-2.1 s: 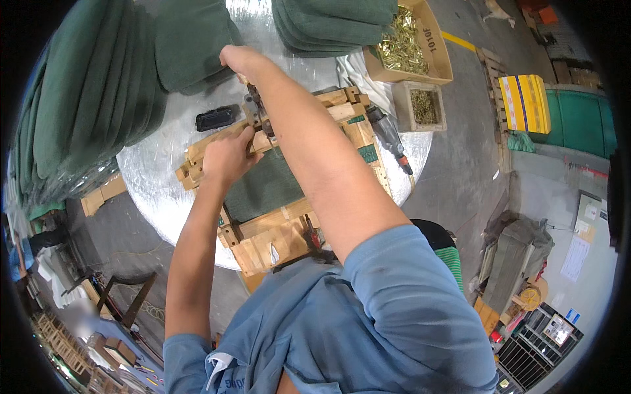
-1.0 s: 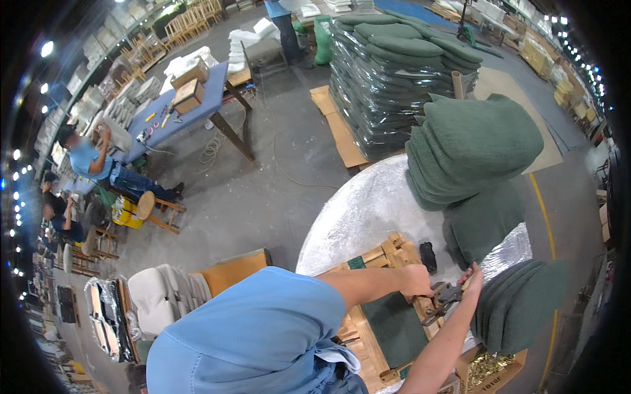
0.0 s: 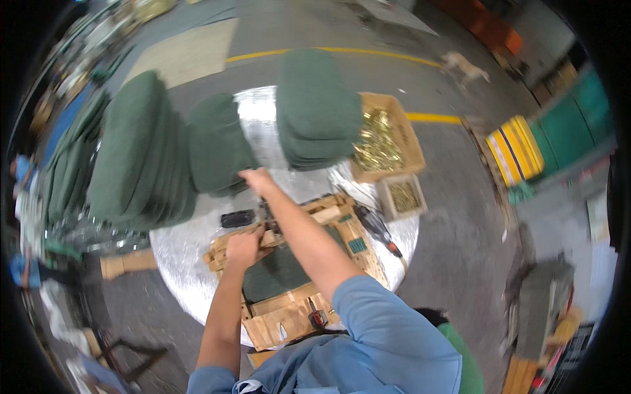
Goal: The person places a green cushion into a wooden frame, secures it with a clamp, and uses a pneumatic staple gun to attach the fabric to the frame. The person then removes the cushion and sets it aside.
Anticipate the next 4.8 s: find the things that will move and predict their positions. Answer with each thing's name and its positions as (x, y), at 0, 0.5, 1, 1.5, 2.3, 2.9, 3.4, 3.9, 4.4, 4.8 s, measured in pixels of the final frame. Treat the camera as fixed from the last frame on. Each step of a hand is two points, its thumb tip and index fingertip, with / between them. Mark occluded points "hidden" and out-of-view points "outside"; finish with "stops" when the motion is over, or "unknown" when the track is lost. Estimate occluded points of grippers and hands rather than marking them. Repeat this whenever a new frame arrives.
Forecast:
right hand: (240, 174)/(245, 177) (233, 178)/(242, 181) (249, 168)/(252, 171) (245, 176)/(243, 177) (236, 178)/(244, 182) (239, 176)/(248, 182) (241, 174)/(247, 181) (235, 177)/(239, 178) (257, 159)/(263, 171) (258, 155)/(264, 164)

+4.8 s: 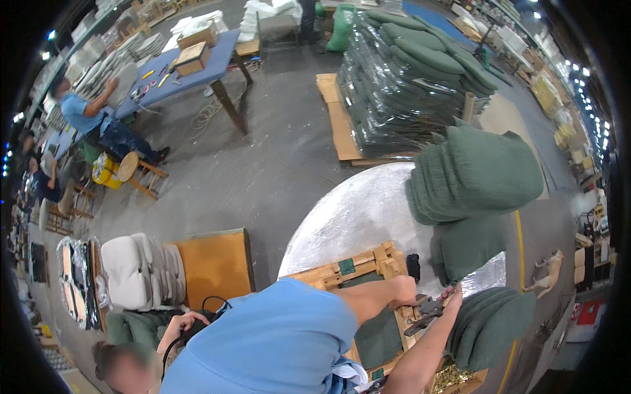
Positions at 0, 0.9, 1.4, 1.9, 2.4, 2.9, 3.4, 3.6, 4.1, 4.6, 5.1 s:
left hand: (391, 307)/(403, 304) (413, 304)/(410, 299) (385, 308)/(400, 300) (387, 298)/(404, 292) (390, 291)/(404, 284) (391, 296)/(409, 288) (391, 306)/(407, 289) (392, 311)/(405, 289) (392, 309)/(405, 287) (382, 304)/(393, 282) (384, 300)/(397, 282)
right hand: (461, 283)/(452, 288) (453, 278)/(448, 279) (457, 281)/(446, 285) (456, 268)/(447, 273) (459, 273)/(447, 275) (353, 353)/(352, 350) (301, 367)/(301, 364) (301, 372)/(299, 370) (341, 383)/(340, 380) (428, 386)/(428, 387) (436, 366)/(438, 365)

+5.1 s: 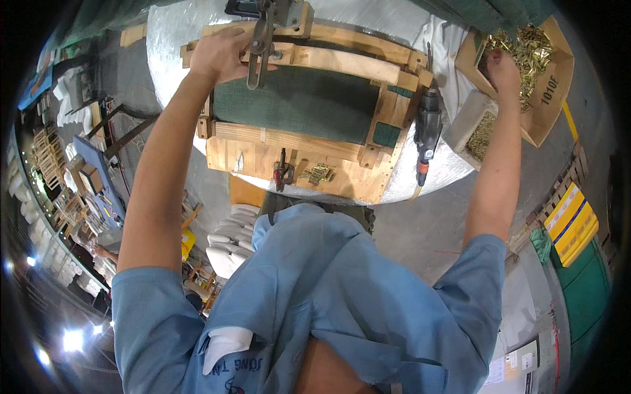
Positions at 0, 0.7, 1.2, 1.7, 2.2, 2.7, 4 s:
left hand: (263, 65)/(248, 39) (263, 68)/(256, 38) (287, 68)/(273, 39) (290, 60)/(265, 31) (326, 236)/(316, 236) (365, 204)/(361, 202) (373, 206)/(367, 202)
right hand: (487, 53)/(490, 48) (476, 62)/(487, 51) (492, 63)/(494, 51) (493, 37)/(507, 30) (465, 47)/(476, 32) (424, 99)/(426, 77) (425, 115)/(423, 90)

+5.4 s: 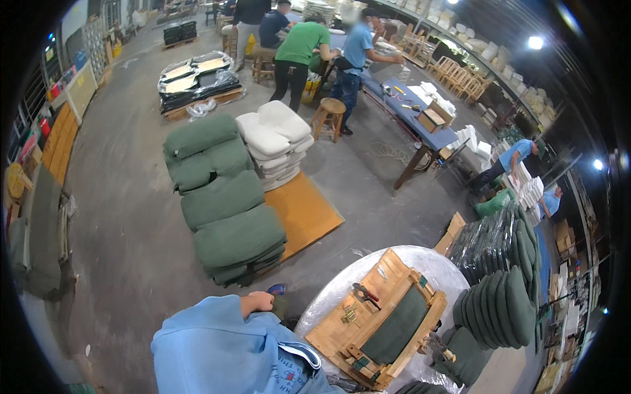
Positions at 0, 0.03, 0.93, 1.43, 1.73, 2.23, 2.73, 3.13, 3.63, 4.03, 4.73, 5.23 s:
left hand: (268, 309)/(270, 305) (269, 309)/(270, 305) (230, 322)/(230, 320) (229, 342)/(227, 337) (236, 345)/(235, 340) (244, 342)/(240, 336) (247, 339)/(242, 335) (250, 341)/(246, 337) stops
right hand: (350, 349)/(369, 351) (351, 349)/(369, 351) (346, 387)/outside outside outside outside outside outside outside outside outside outside

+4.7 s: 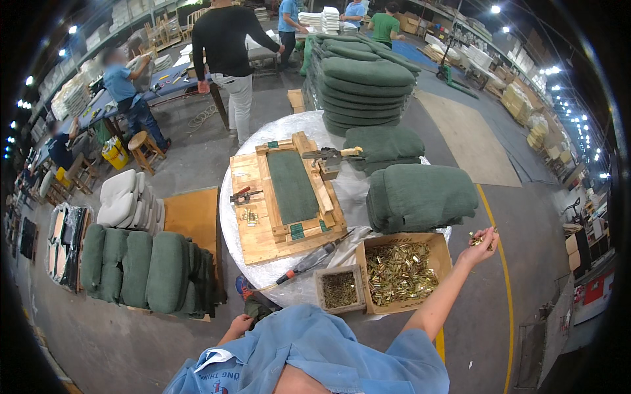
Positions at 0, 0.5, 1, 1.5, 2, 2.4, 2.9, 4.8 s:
handful of brass clips: (479, 240) (479, 245) (483, 252) (486, 252) (486, 245) (494, 240) (514, 231) hidden
right hand: (494, 229)/(485, 237) (495, 236)/(485, 246) (499, 244)/(489, 253) (501, 243)/(490, 253) (503, 237)/(492, 246) (510, 230)/(500, 237) (529, 221)/(523, 221) unknown

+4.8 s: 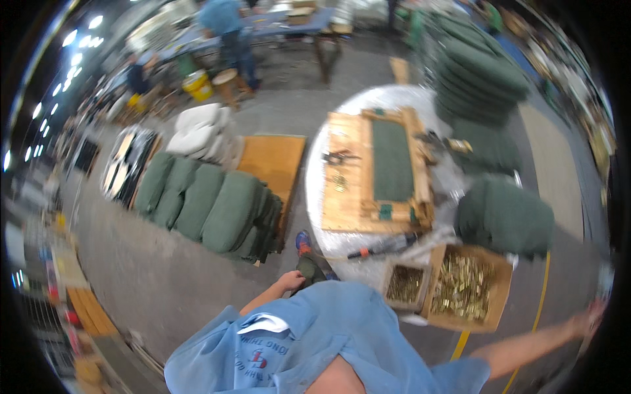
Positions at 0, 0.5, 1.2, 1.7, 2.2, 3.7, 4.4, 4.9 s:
left hand: (305, 279)/(302, 278) (312, 281)/(308, 279) (307, 284)/(305, 282) (306, 286)/(302, 285) (306, 290)/(302, 289) (315, 189)/(343, 194) (265, 158)/(283, 162) (273, 157)/(275, 162)

